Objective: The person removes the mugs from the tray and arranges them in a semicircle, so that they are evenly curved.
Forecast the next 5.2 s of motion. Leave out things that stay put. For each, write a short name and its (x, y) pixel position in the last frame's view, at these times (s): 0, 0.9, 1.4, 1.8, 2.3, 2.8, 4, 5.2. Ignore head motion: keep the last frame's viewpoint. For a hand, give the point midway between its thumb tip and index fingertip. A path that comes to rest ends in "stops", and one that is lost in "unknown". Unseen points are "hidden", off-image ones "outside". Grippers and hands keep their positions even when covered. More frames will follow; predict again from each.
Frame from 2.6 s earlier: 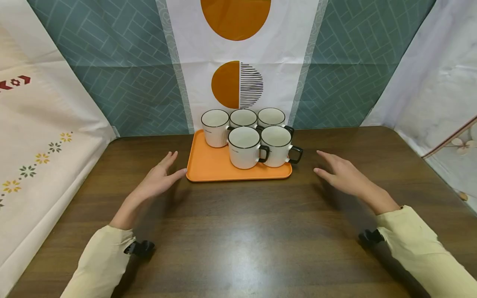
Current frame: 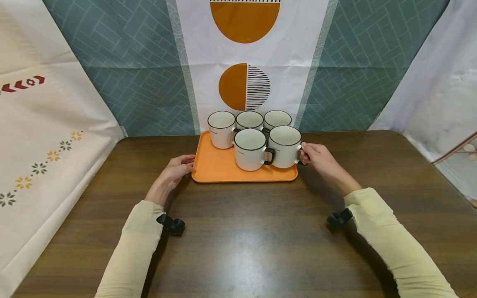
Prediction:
white mug with black handle: (285, 147) (308, 110) (320, 112) (313, 123) (308, 129) stops
right hand: (300, 150) (327, 117) (333, 115) (327, 127) (323, 133) (321, 134) (287, 139) (261, 156)

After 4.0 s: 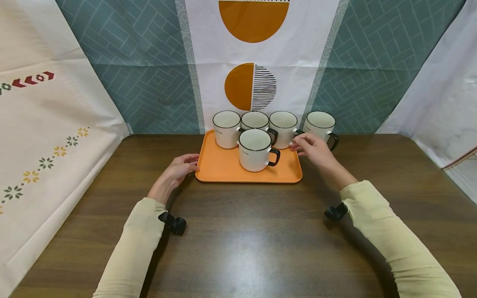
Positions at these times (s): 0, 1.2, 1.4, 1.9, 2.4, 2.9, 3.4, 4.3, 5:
white mug with black handle: (255, 150) (254, 150) (254, 151) (254, 152) (258, 153) (266, 134) (293, 107) (359, 103) (354, 134)
right hand: (292, 139) (265, 157) (266, 159) (267, 162) (271, 162) (283, 144) (308, 122) (364, 115) (359, 141)

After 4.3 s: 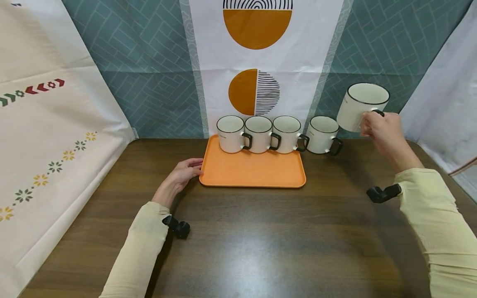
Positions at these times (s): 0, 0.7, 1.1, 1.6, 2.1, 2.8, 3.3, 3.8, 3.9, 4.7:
white mug with black handle: (362, 108) (358, 138) (353, 141) stops
right hand: (367, 119) (363, 146) (358, 151) (364, 148) (363, 151) (361, 148) (368, 132) (320, 134) (314, 136) (297, 139)

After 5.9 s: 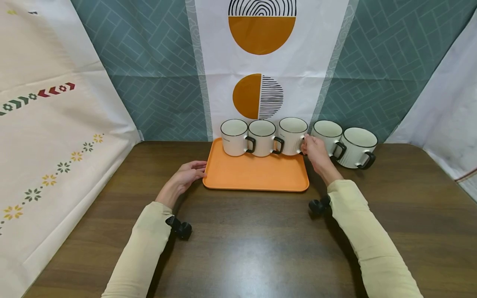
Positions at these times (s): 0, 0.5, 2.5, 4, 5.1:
white mug with black handle: (292, 136) (306, 126) hidden (383, 167) (380, 167)
right hand: (305, 140) (322, 132) unknown

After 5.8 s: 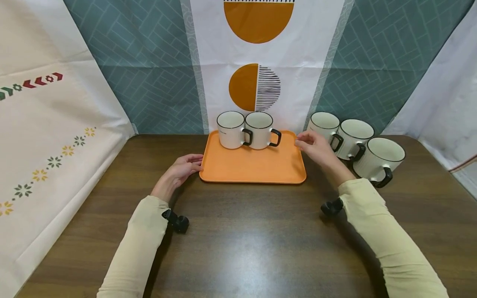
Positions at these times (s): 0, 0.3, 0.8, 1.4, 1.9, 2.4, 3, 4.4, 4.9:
white mug with black handle: (259, 130) (259, 130) (259, 130) (258, 130) (261, 131) (267, 137) (279, 145) hidden hidden
right hand: (295, 139) (282, 128) (269, 130) (267, 134) (271, 135) (279, 137) (293, 146) unknown

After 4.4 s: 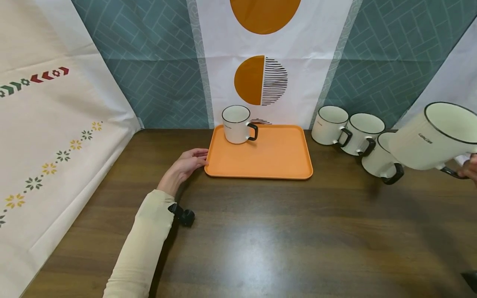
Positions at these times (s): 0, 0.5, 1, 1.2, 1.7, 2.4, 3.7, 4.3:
white mug with black handle: hidden hidden (436, 180) (430, 181) (421, 185) (408, 185) (397, 189) (397, 189)

